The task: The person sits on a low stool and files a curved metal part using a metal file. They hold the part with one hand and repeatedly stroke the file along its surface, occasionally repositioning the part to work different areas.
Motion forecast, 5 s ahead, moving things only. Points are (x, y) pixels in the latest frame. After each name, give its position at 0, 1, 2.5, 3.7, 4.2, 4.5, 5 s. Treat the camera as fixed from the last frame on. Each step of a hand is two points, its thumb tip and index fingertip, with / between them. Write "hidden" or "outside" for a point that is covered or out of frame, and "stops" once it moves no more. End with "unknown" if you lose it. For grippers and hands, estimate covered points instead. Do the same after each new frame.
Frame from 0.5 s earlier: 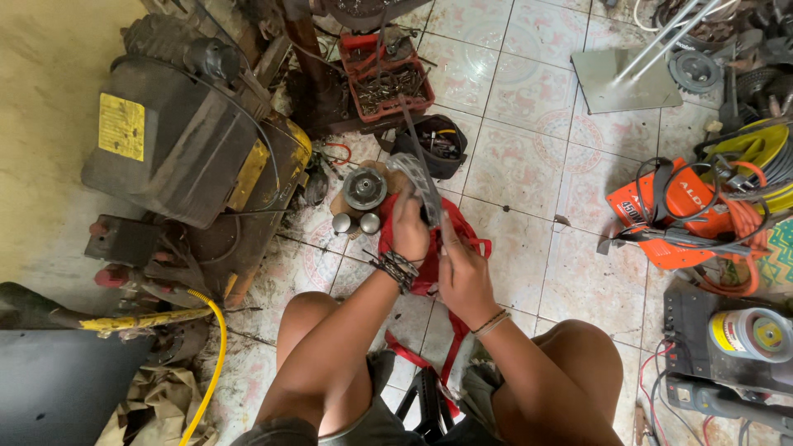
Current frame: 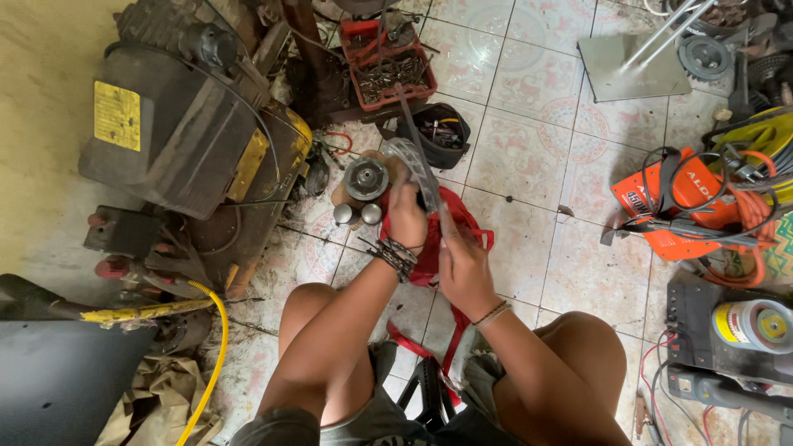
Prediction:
curved grey metal part: (416, 168) (418, 168) (421, 172) (443, 189) (433, 186) (402, 172) (395, 173)
long metal file: (418, 149) (422, 158) (424, 150) (442, 140) (432, 139) (406, 158) (400, 165)
left hand: (418, 190)/(422, 188) (416, 192)/(426, 185) (424, 195)/(431, 193) (451, 217)/(463, 213) (440, 210)/(450, 200) (405, 188)/(407, 184) (391, 184)/(397, 185)
right hand: (450, 251)/(443, 216) (453, 249)/(443, 213) (457, 250)/(448, 212) (472, 236)/(464, 193) (462, 241)/(455, 198) (449, 253)/(434, 213) (443, 258)/(427, 222)

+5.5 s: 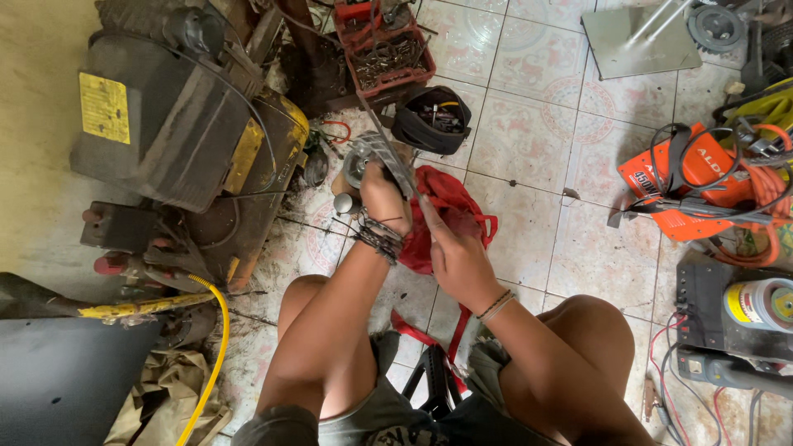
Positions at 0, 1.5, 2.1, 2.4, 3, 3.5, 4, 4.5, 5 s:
curved grey metal part: (385, 159) (381, 162) (400, 164) (429, 176) (421, 173) (427, 181) (399, 182) (406, 208) (410, 231)
long metal file: (388, 146) (381, 147) (403, 147) (427, 129) (417, 134) (462, 133) (481, 137) hidden hidden
left hand: (416, 163)/(397, 163) (378, 171)/(398, 172) (399, 170)/(405, 171) (433, 196)/(440, 185) (440, 180)/(425, 175) (433, 192)/(440, 186) (402, 203)/(395, 214) (411, 237)/(404, 239) (405, 241)/(401, 260)
right hand: (443, 248)/(422, 207) (438, 249)/(417, 211) (445, 241)/(430, 204) (461, 232)/(450, 185) (456, 238)/(445, 198) (474, 210)/(479, 172) (484, 218)/(476, 194) (454, 265)/(441, 240) (454, 280)/(442, 259)

